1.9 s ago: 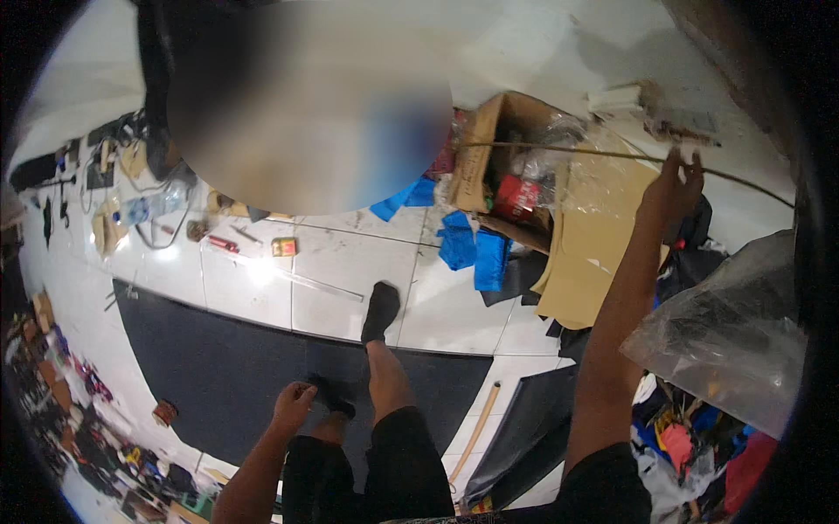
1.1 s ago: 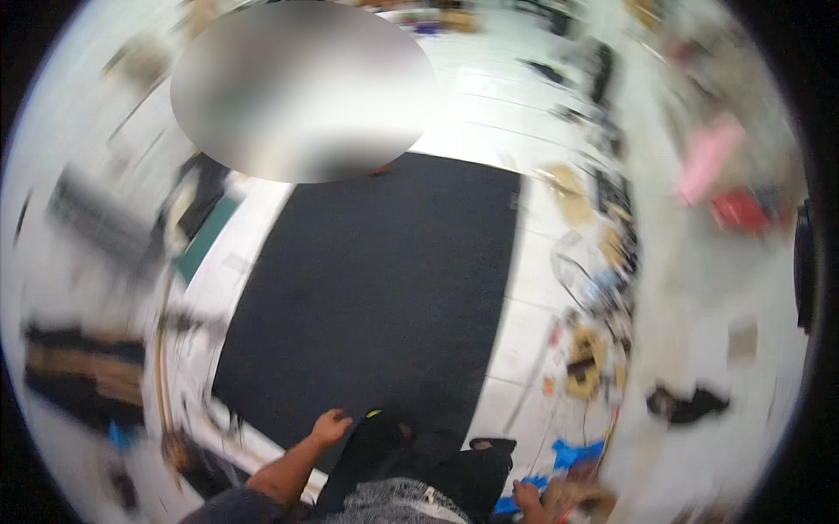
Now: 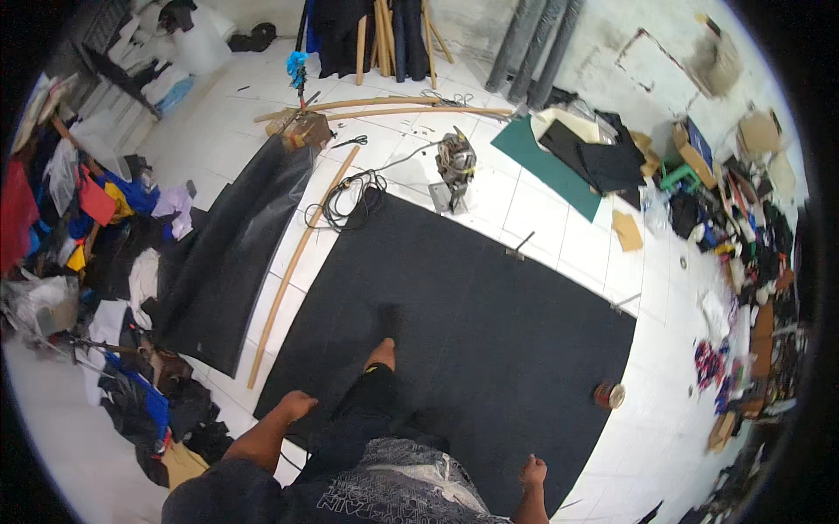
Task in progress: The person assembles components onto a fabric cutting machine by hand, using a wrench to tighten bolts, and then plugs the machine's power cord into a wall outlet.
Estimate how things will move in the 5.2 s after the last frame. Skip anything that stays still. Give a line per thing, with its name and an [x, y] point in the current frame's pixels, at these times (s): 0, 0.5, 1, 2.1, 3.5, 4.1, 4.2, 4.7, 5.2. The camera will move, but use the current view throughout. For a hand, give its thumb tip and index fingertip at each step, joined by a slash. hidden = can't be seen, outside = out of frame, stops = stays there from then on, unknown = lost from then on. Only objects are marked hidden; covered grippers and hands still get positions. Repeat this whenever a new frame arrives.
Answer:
black power cord with plug: [351, 199] [351, 199] [351, 199] [367, 132] [351, 73] [401, 40] [409, 27] [416, 9] [409, 20]
left hand: [318, 402]/[310, 404] [306, 246]/[306, 252] [357, 202]/[359, 213] [291, 114]/[296, 109] [351, 3]/[356, 6] [358, 7]/[356, 6] [363, 7]/[361, 6] [366, 0]/outside outside
right hand: [528, 454]/[524, 462] [439, 240]/[443, 242] [392, 165]/[392, 162] [443, 81]/[443, 79] [434, 29]/[433, 28] outside outside [606, 22]/[610, 18] outside

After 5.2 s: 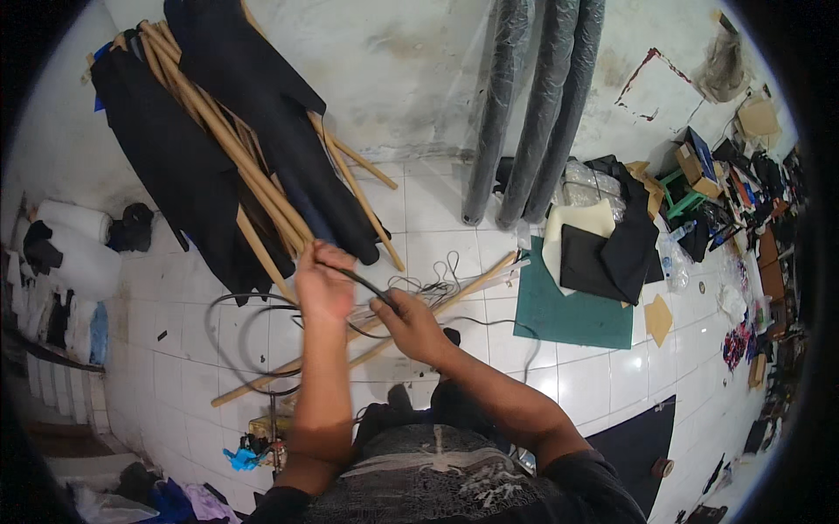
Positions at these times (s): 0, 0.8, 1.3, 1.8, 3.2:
black power cord with plug: [343, 288] [440, 178] [422, 213] [411, 234] [447, 235]
left hand: [315, 243]/[325, 254] [345, 166]/[353, 170] [414, 221]/[425, 223] [378, 233]/[375, 232] [337, 260]/[354, 284]
right hand: [372, 312]/[377, 301] [643, 176]/[635, 180] [427, 223]/[424, 217] [447, 245]/[445, 248] [565, 183]/[551, 179]

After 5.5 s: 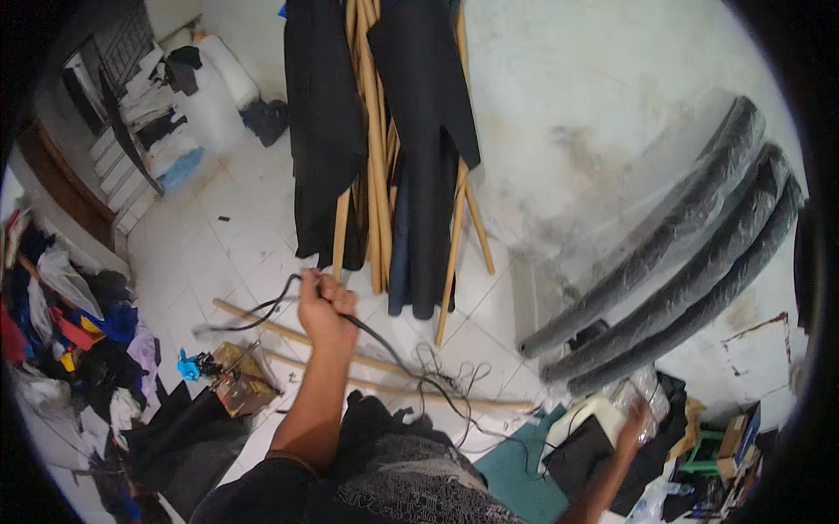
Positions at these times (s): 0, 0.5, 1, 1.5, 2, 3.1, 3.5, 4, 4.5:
black power cord with plug: [387, 348] [408, 338] [444, 315] [432, 307] [469, 261] [566, 115] [555, 100] [541, 142] [541, 142]
left hand: [303, 268]/[317, 280] [301, 238]/[304, 240] [267, 238]/[275, 244] [321, 224]/[334, 243] [404, 258]/[409, 254] [315, 317]/[318, 319] [328, 322]/[332, 323] [350, 332]/[349, 344] [363, 387]/[369, 396]
right hand: [629, 414]/[636, 400] [468, 411]/[477, 409] [607, 385]/[603, 400] [549, 355]/[552, 354] [405, 164]/[443, 156] outside outside outside [379, 36]/[378, 29]

